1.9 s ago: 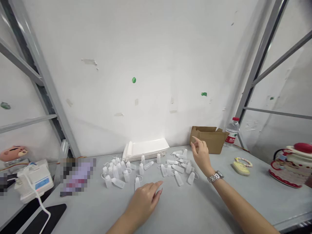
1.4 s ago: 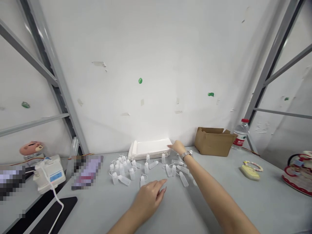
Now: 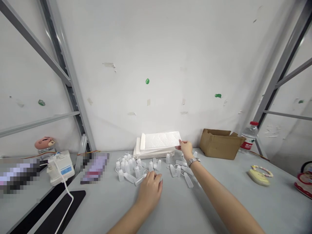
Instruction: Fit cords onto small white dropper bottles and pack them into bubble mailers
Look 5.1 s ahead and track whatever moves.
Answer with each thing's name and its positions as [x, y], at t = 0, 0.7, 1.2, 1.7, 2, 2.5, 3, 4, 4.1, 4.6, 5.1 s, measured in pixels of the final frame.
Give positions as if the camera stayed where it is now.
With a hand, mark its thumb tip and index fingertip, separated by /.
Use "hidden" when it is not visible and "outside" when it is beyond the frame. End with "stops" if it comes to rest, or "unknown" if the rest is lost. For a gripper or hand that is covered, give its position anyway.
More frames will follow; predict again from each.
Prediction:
white bubble mailer: [161, 140] [151, 144] [138, 193] [152, 223] [152, 222] [137, 223] [139, 219] stops
small white dropper bottle: [200, 174] [200, 174] [200, 174] [200, 174] [200, 174] [200, 174] [194, 183] [184, 200] [185, 200] [187, 195] [179, 199]
small white dropper bottle: [188, 180] [188, 180] [188, 180] [188, 180] [188, 180] [188, 180] [186, 179] [179, 185] stops
left hand: [159, 181]/[163, 176] [156, 164]/[147, 147] [123, 156]/[143, 151] [144, 193]/[169, 224] [139, 194]/[148, 186] [164, 233]/[155, 190] [163, 220]/[154, 193] [161, 219]/[155, 193] stops
right hand: [179, 139]/[180, 142] [181, 155]/[181, 158] [175, 182]/[179, 191] [155, 193]/[154, 189] [164, 195]/[171, 193] [163, 202]/[173, 205] [189, 182]/[191, 185] [190, 204]/[187, 198] [188, 205]/[183, 196] [186, 196]/[183, 191] [179, 198]/[174, 195]

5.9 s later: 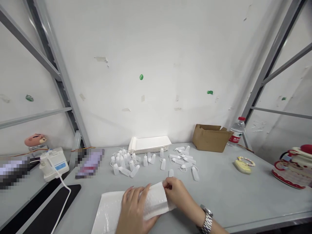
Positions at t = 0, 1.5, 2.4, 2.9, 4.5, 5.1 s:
white bubble mailer: [134, 207] [134, 206] [134, 206] [134, 206] [130, 206] [135, 190]
small white dropper bottle: [195, 174] [168, 192] hidden hidden hidden hidden
small white dropper bottle: [171, 174] [171, 174] [173, 177] [171, 190] hidden hidden
left hand: [155, 209]/[150, 185] [154, 209]/[149, 185] [154, 208]/[149, 185] [154, 208]/[149, 186] [152, 208]/[145, 183] [148, 184]/[142, 170]
right hand: [166, 189]/[162, 192] [168, 190]/[167, 191] [172, 180]/[170, 177] [175, 194]/[168, 190] [175, 188]/[167, 185] [166, 188]/[168, 172]

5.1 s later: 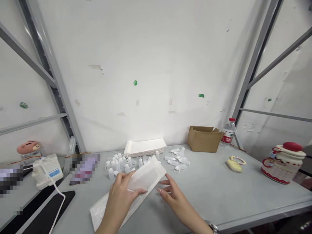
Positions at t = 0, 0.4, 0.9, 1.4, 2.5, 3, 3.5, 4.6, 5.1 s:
white bubble mailer: [130, 193] [145, 172] [149, 184] [149, 202] [189, 188] hidden hidden [214, 178] [214, 178]
white bubble mailer: [146, 146] [146, 146] [146, 146] [146, 146] [146, 146] [146, 146] [146, 146] [141, 145] [147, 130]
left hand: [143, 187]/[136, 172] [148, 172]/[137, 161] [152, 174]/[148, 167] [146, 164]/[145, 154] [144, 179]/[143, 172] [136, 183]/[129, 174] [135, 182]/[128, 174] [137, 191]/[140, 182] [136, 178]/[124, 164]
right hand: [160, 189]/[162, 174] [161, 160]/[155, 159] [158, 161]/[154, 160] [162, 160]/[151, 161] [186, 148]/[188, 158] unknown

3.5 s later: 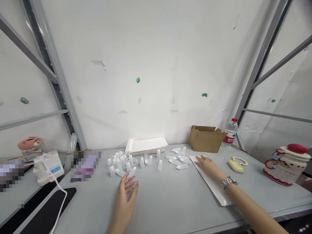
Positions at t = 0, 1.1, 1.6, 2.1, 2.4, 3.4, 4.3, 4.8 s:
white bubble mailer: [147, 144] [143, 143] [152, 128] [129, 186] [120, 209] [138, 208] [136, 206] [130, 207]
small white dropper bottle: [159, 166] [159, 166] [159, 166] [159, 166] [160, 166] [159, 175] [160, 181] hidden
left hand: [136, 181]/[130, 172] [138, 189]/[142, 180] [138, 177]/[126, 162] unknown

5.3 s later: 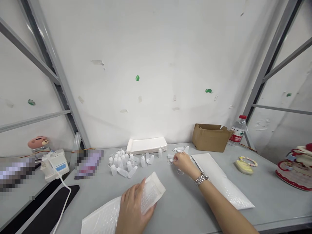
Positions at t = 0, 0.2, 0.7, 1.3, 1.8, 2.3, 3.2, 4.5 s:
small white dropper bottle: [174, 161] [172, 160] [158, 181] hidden hidden hidden hidden hidden
small white dropper bottle: [170, 156] [170, 156] [170, 156] [169, 158] [169, 159] [170, 151] [161, 178] hidden
left hand: [148, 200]/[145, 180] [148, 201]/[146, 180] [148, 199]/[145, 177] [148, 200]/[145, 178] [149, 199]/[146, 178] [148, 199]/[145, 179] [148, 199]/[146, 179] [149, 209]/[146, 180]
right hand: [176, 161]/[174, 160] [174, 162]/[172, 163] [157, 184]/[158, 181] [163, 165]/[159, 164] [173, 161]/[173, 159] [174, 151]/[171, 155] [161, 188]/[159, 180] [161, 189]/[157, 193]

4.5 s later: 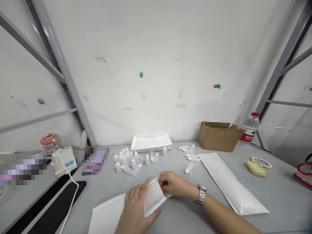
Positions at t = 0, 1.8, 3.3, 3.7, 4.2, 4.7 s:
white bubble mailer: [129, 206] [166, 176] [158, 204] [165, 209] [253, 185] [221, 171]
right hand: [165, 188]/[162, 193] [157, 197]/[156, 165] [162, 176]/[157, 180] [167, 173]/[166, 173] [218, 141]/[217, 147] [202, 147]/[202, 148]

